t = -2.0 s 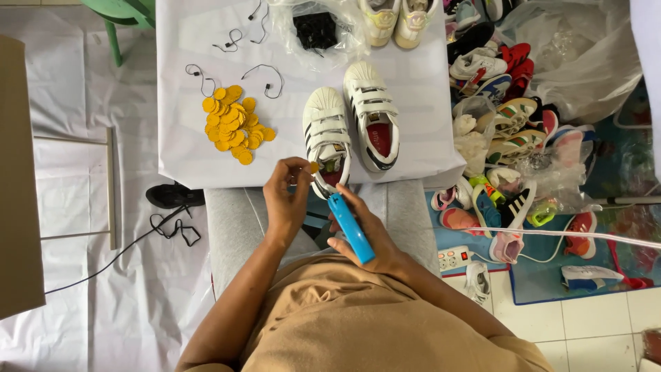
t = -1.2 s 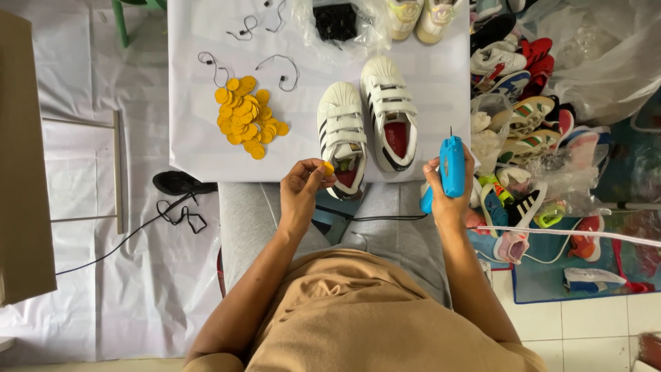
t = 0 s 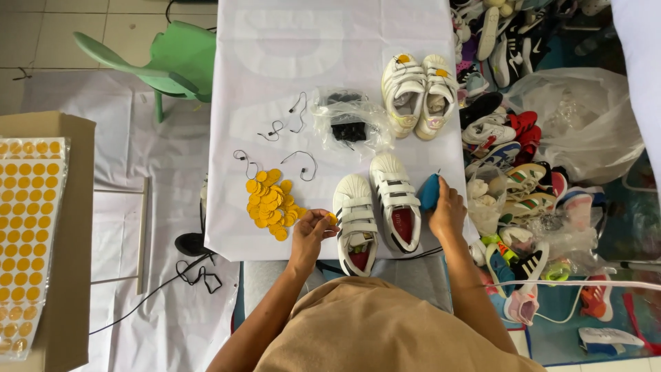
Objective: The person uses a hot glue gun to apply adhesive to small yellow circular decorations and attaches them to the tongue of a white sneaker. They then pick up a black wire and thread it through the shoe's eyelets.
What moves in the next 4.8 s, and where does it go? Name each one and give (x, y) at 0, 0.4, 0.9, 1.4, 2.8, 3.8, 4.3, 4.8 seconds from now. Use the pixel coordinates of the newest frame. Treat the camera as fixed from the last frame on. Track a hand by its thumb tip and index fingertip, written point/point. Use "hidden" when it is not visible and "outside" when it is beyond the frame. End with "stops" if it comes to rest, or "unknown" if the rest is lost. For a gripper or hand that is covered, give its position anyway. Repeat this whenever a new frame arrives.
yellow round tag: (332, 218) (343, 220) (337, 231) (335, 237) (339, 232) (341, 246) (343, 254) (303, 243)
left hand: (329, 216)/(331, 215) (339, 219)/(341, 218) (333, 230)/(335, 228) (332, 236)/(334, 234) (338, 232)/(342, 231) (362, 240)/(362, 240) (338, 247)/(335, 251) (299, 243)/(295, 240)
right hand: (431, 210)/(443, 178) (426, 208)/(440, 178) (428, 209)/(440, 178) (429, 209)/(440, 178) (337, 258)/(329, 237) (372, 258)/(360, 239) (347, 262)/(337, 246) (319, 232)/(314, 218)

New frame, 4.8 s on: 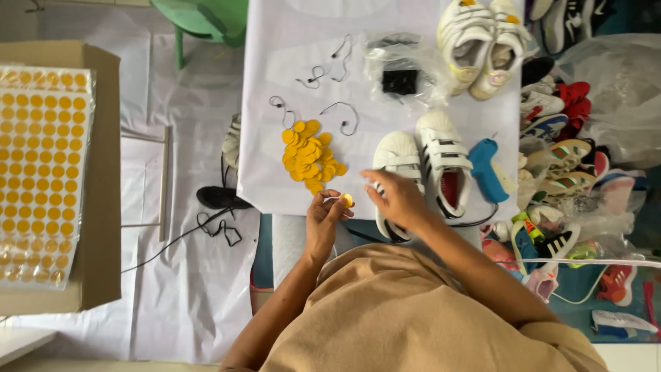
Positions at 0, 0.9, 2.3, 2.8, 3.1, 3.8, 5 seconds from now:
yellow round tag: (347, 199) (332, 199) (342, 229) (351, 225) (349, 234) hidden (376, 231)
black string fastener: (345, 107) (344, 107) (341, 116) (361, 196) (348, 228) (368, 224) (381, 228)
left hand: (343, 199)/(338, 196) (326, 202)/(332, 192) (336, 230)/(342, 220) (344, 226)/(349, 216) (345, 234)/(343, 224) (361, 238)/(364, 231) (373, 233)/(373, 222)
right hand: (366, 189)/(361, 174) (349, 137)/(349, 132) (342, 124)/(344, 126) (360, 205)/(360, 204) (347, 240)/(349, 239) (369, 240)/(369, 236) (388, 237)/(393, 227)

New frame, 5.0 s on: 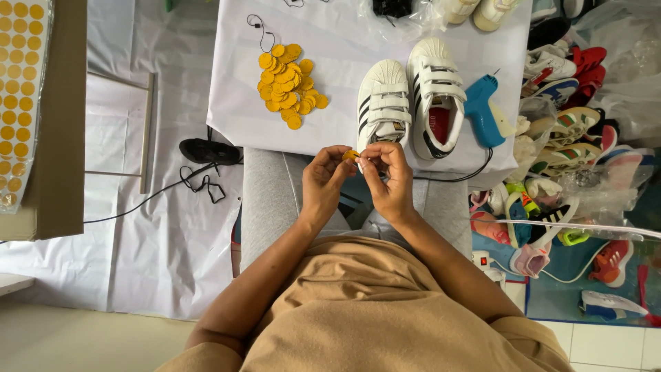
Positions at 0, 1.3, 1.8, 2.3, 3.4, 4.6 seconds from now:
yellow round tag: (351, 155) hidden hidden hidden (351, 171) hidden
left hand: (349, 160)/(350, 149) (348, 161)/(350, 157) (348, 166)/(350, 164) (350, 171)/(354, 166) (344, 167)/(347, 161) (354, 171)/(355, 166)
right hand: (362, 159)/(369, 148) (356, 161)/(351, 155) (357, 167)/(351, 159) (359, 167)/(352, 159) (358, 169)/(357, 165) (363, 172)/(359, 169)

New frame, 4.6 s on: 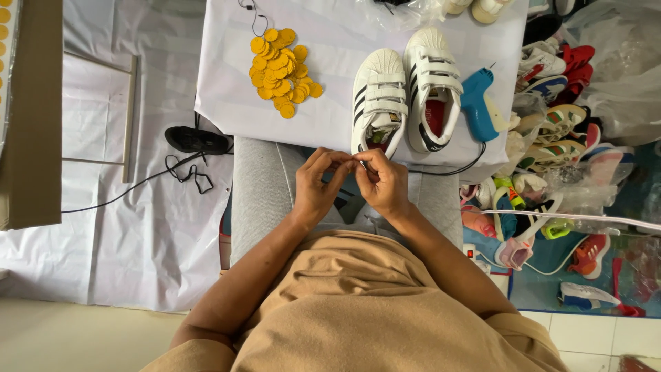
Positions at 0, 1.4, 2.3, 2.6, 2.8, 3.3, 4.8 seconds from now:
black string fastener: (354, 158) (386, 164) (428, 65) (410, 66) stops
left hand: (350, 162)/(351, 156) (383, 170)/(386, 165) (412, 62)/(410, 61) (410, 68)/(410, 68) (410, 71)/(410, 67) (409, 77)/(411, 67) (405, 80)/(410, 70)
right hand: (359, 163)/(355, 160) (389, 168)/(386, 168) (439, 57)/(437, 60) (429, 64)/(426, 65) (424, 65)/(421, 68) (420, 68)/(421, 69) (417, 69)/(418, 69)

